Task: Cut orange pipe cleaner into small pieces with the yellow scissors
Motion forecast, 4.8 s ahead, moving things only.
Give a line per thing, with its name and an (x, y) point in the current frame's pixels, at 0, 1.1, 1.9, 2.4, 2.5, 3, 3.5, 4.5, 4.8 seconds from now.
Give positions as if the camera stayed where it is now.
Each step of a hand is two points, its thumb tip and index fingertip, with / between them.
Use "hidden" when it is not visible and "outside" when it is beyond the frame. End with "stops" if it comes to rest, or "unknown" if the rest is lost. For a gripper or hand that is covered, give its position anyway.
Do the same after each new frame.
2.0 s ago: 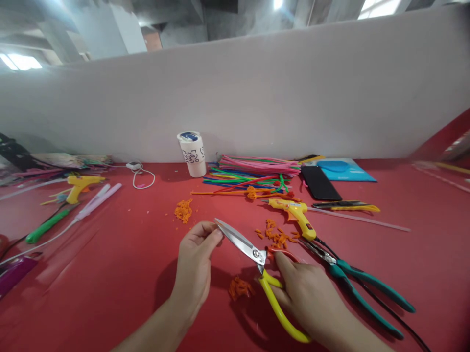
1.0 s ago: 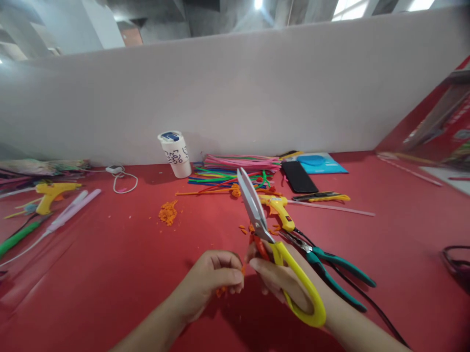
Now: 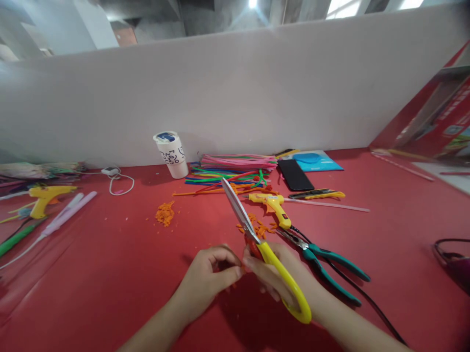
yellow-handled scissors: (259, 243) (277, 211) (272, 217) (264, 222) (261, 225) (261, 221) (256, 230) (262, 242) (257, 244)
short orange pipe cleaner piece: hidden hidden hidden hidden hidden hidden (233, 251) (246, 253) (223, 232)
left hand: (244, 269)/(240, 276) (209, 234)/(205, 249) (214, 225)/(202, 199) (197, 214)/(200, 211) (201, 225)/(209, 210) (232, 289)/(237, 286) (232, 255)/(235, 258) (246, 261)/(248, 260) (222, 228)/(220, 228)
right hand: (244, 262)/(250, 267) (271, 225)/(275, 227) (266, 227)/(269, 233) (261, 230)/(276, 237) (260, 231)/(276, 238) (258, 229)/(275, 237) (250, 242)/(265, 245) (249, 252)/(257, 257) (251, 254)/(266, 257)

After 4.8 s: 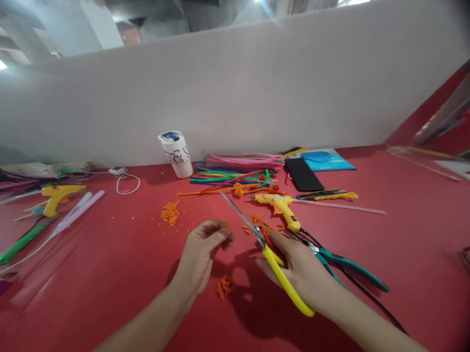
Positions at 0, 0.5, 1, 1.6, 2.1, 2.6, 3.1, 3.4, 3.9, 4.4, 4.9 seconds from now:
yellow-handled scissors: (264, 247) (255, 259) (256, 259) (255, 259) (255, 256) (278, 243) (268, 248) (256, 252) (253, 256) stops
short orange pipe cleaner piece: (229, 235) (212, 214) (210, 213) (209, 214) (208, 212) (258, 261) (244, 249) (216, 219) (211, 217) stops
left hand: (228, 230)/(226, 230) (213, 222)/(212, 222) (212, 221)/(211, 219) (212, 221)/(212, 219) (211, 220)/(211, 217) (258, 268)/(262, 265) (246, 252)/(244, 251) (217, 225)/(215, 222) (214, 225)/(215, 224) stops
right hand: (258, 257)/(274, 261) (254, 266)/(264, 256) (254, 266)/(264, 258) (259, 264)/(265, 259) (258, 263)/(268, 262) (258, 256)/(261, 257) (256, 258)/(272, 263) (255, 261)/(268, 261) (257, 261)/(266, 256) (258, 262)/(266, 257) (259, 259)/(270, 263)

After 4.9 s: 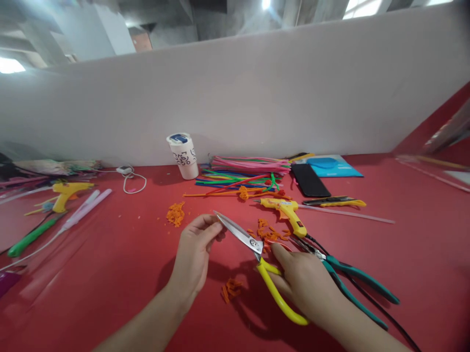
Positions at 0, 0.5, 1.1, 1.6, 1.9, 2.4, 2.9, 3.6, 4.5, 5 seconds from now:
yellow-handled scissors: (259, 259) (285, 247) (267, 256) (259, 263) (256, 265) (256, 265) (262, 260) (278, 246) (278, 245) (276, 255)
short orange pipe cleaner piece: (218, 218) (263, 264) (234, 232) (217, 221) (216, 220) (216, 219) (222, 222) (262, 265) (254, 260) (261, 264)
left hand: (221, 224)/(221, 226) (264, 269)/(268, 271) (235, 236)/(233, 237) (221, 229)/(220, 230) (220, 229)/(220, 232) (220, 227)/(221, 230) (223, 229)/(223, 233) (260, 268)/(263, 270) (246, 265)/(251, 272) (257, 272)/(260, 277)
right hand: (265, 264)/(276, 268) (264, 259)/(265, 259) (261, 268)/(281, 269) (262, 268)/(269, 263) (260, 268)/(269, 268) (261, 269)/(268, 267) (260, 267)/(274, 273) (265, 264)/(265, 265) (264, 261)/(269, 264) (266, 271)/(275, 269)

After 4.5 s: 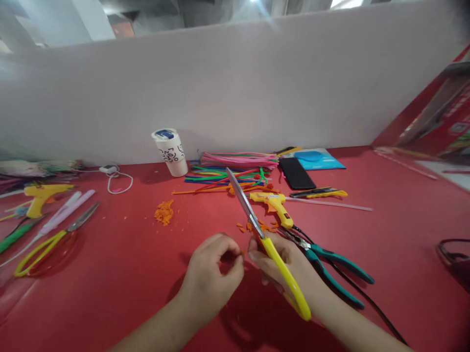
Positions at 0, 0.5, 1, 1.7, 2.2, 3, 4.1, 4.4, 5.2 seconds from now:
yellow-handled scissors: (264, 238) (262, 247) (250, 253) (245, 259) (245, 259) (245, 259) (274, 211) (280, 210) (268, 220)
short orange pipe cleaner piece: (242, 254) (248, 258) (211, 221) (202, 217) (201, 216) (201, 216) hidden hidden hidden
left hand: (234, 259)/(238, 266) (244, 265)/(247, 270) (213, 227)/(211, 229) (206, 223)/(205, 225) (206, 225)/(203, 228) (205, 223)/(204, 228) (219, 242)/(222, 248) (210, 227)/(205, 240) (223, 273)/(227, 280)
right hand: (250, 254)/(255, 257) (253, 264)/(261, 261) (250, 260)/(261, 260) (253, 263)/(257, 257) (250, 263)/(256, 259) (250, 264)/(257, 261) (273, 228)/(279, 229) (274, 225)/(279, 229) (264, 232)/(271, 239)

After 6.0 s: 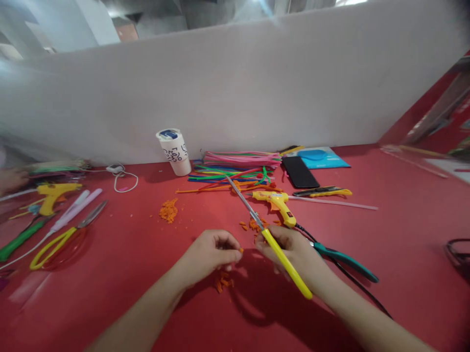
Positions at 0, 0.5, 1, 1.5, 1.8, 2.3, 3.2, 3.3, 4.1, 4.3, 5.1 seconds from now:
yellow-handled scissors: (264, 230) (255, 244) (254, 246) (250, 250) (250, 251) (251, 251) (263, 239) (271, 237) (266, 243) (258, 245) (251, 250)
short orange pipe cleaner piece: (241, 251) (250, 256) (220, 221) (208, 207) (208, 208) (206, 208) (240, 241) (249, 252) (251, 254) (219, 223) (207, 210)
left hand: (241, 255)/(241, 256) (254, 263)/(250, 263) (222, 224)/(220, 223) (209, 213)/(210, 212) (209, 213)/(211, 212) (209, 213)/(211, 212) (240, 245)/(240, 247) (248, 258)/(250, 260) (245, 256)/(251, 260) (221, 224)/(220, 224) (209, 216)/(210, 216)
right hand: (260, 246)/(265, 250) (255, 259)/(264, 260) (251, 259)/(267, 257) (254, 256)/(261, 250) (253, 256)/(262, 251) (252, 258)/(262, 253) (252, 248)/(263, 258) (253, 247)/(258, 252) (254, 252)/(262, 258) (252, 255)/(271, 257) (253, 255)/(264, 251)

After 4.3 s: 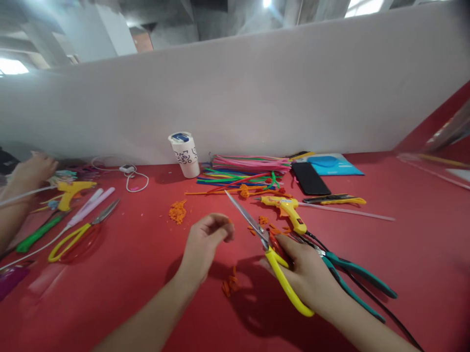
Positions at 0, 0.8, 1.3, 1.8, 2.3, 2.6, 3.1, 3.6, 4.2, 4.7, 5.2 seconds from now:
yellow-handled scissors: (268, 250) (260, 255) (259, 256) (259, 257) (263, 254) (286, 237) (278, 245) (272, 246) (273, 245) (261, 256) (263, 256)
short orange pipe cleaner piece: (230, 226) (219, 212) (217, 212) (216, 211) (220, 214) (258, 252) (263, 260) (261, 258) (243, 238) (219, 214) (218, 214)
left hand: (231, 227)/(230, 227) (220, 219)/(222, 218) (220, 219)/(221, 220) (220, 218)/(220, 220) (224, 218)/(223, 221) (260, 259)/(260, 259) (267, 268)/(265, 268) (256, 261)/(260, 260) (247, 239)/(245, 242) (222, 218)/(225, 221) (223, 219)/(224, 220)
right hand: (262, 260)/(281, 264) (263, 261)/(273, 257) (263, 261)/(271, 255) (262, 263)/(272, 257) (261, 260)/(275, 266) (267, 249)/(266, 249) (269, 267)/(273, 266) (270, 265)/(274, 264) (264, 256)/(281, 260) (261, 261)/(272, 259) (264, 260)/(273, 258)

